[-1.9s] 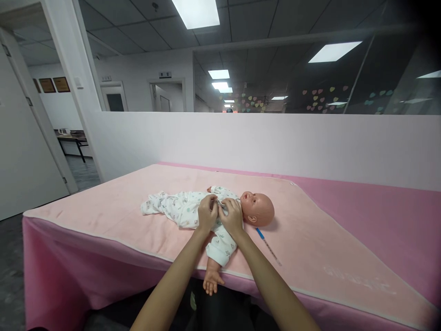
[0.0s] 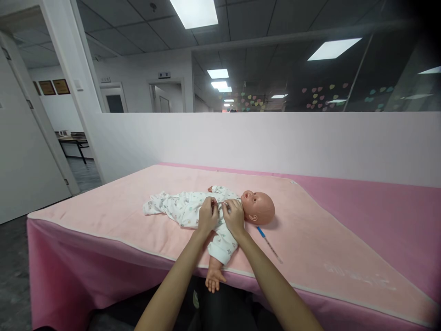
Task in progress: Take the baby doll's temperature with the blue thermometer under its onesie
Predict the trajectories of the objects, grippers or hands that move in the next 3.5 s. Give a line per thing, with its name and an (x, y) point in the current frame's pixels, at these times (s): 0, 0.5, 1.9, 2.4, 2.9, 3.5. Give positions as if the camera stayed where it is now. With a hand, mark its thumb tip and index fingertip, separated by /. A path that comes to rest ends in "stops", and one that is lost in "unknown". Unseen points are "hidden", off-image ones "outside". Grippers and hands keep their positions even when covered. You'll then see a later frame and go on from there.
left hand: (215, 204)/(217, 204) (217, 206)/(221, 203) (205, 205)/(208, 204) (205, 204)/(206, 203) (205, 204)/(206, 198) (206, 202)/(207, 198)

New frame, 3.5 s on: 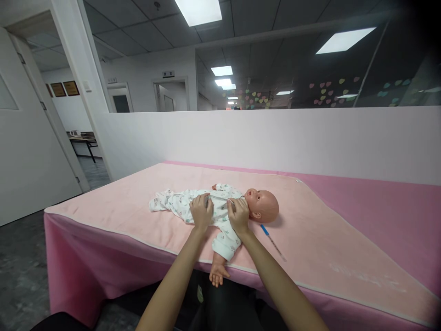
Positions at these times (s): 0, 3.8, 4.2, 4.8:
white patterned onesie: (199, 207) (206, 204) (208, 203) (204, 205)
right hand: (230, 202)/(227, 202) (229, 202)/(226, 204) (235, 211)/(232, 201) (296, 256)/(293, 257)

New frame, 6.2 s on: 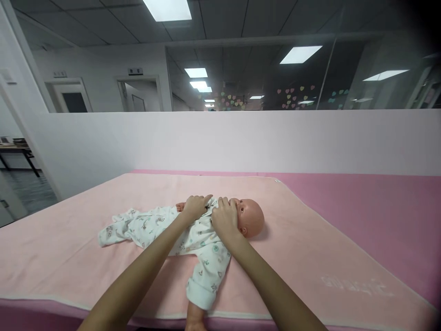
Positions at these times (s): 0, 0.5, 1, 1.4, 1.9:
left hand: (206, 206)/(212, 197) (204, 206)/(207, 199) stops
right hand: (216, 212)/(217, 215) (245, 198)/(242, 201) (256, 201)/(251, 202) (258, 202)/(259, 194) (259, 203)/(252, 201)

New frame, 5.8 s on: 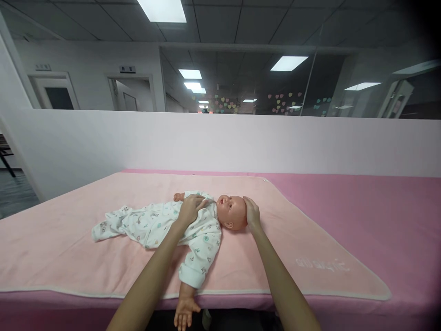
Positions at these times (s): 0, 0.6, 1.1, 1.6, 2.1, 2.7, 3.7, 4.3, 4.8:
blue-tipped thermometer: hidden hidden (206, 195) (222, 222) (247, 243) stops
left hand: (207, 199)/(207, 204) (201, 196)/(200, 206) (205, 199)/(206, 201) (210, 207)/(213, 206) (204, 198)/(206, 194) (206, 197)/(207, 197) (208, 203)/(210, 204) (208, 208)/(210, 201) (204, 209)/(210, 202)
right hand: (247, 199)/(242, 198) (206, 199)/(207, 202) (226, 194)/(227, 189) (241, 225)/(245, 218) (256, 247)/(263, 238) (208, 209)/(204, 206) (210, 208)/(207, 203) (209, 208)/(206, 207) (210, 208)/(206, 209)

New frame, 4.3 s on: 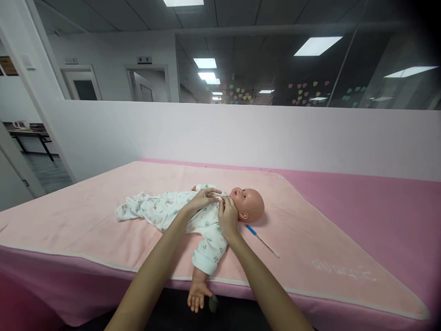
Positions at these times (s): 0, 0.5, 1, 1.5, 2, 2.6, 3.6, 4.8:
left hand: (220, 200)/(222, 193) (216, 201)/(223, 194) (221, 203)/(223, 197) (221, 205)/(224, 199) (219, 198)/(223, 193) (216, 198)/(221, 194) (202, 198)/(207, 198) (203, 203)/(208, 199)
right hand: (222, 200)/(218, 199) (223, 201)/(218, 200) (224, 201)/(219, 201) (225, 202)/(221, 201) (222, 202)/(219, 199) (220, 203)/(218, 201) (205, 201)/(204, 206) (209, 200)/(209, 198)

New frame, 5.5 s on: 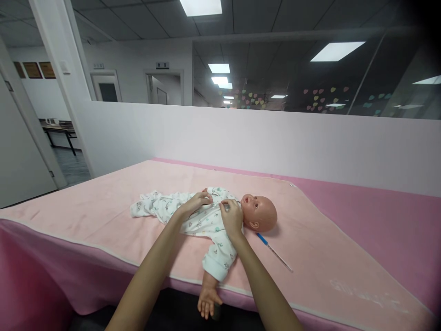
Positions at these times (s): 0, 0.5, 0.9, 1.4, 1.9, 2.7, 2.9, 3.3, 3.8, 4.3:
left hand: (214, 203)/(215, 204) (216, 206)/(219, 206) (216, 207)/(217, 205) (199, 207)/(200, 207) (195, 206)/(197, 208) (199, 211)/(204, 207) (199, 210)/(204, 207) (197, 209)/(201, 207) (197, 209)/(201, 208) (202, 208)/(204, 208)
right hand: (224, 204)/(221, 204) (225, 205)/(220, 204) (225, 206)/(222, 208) (220, 210)/(214, 205) (207, 205)/(204, 203) (208, 208)/(204, 209) (208, 208)/(204, 209) (208, 206)/(205, 208) (207, 206)/(205, 208) (214, 205)/(209, 202)

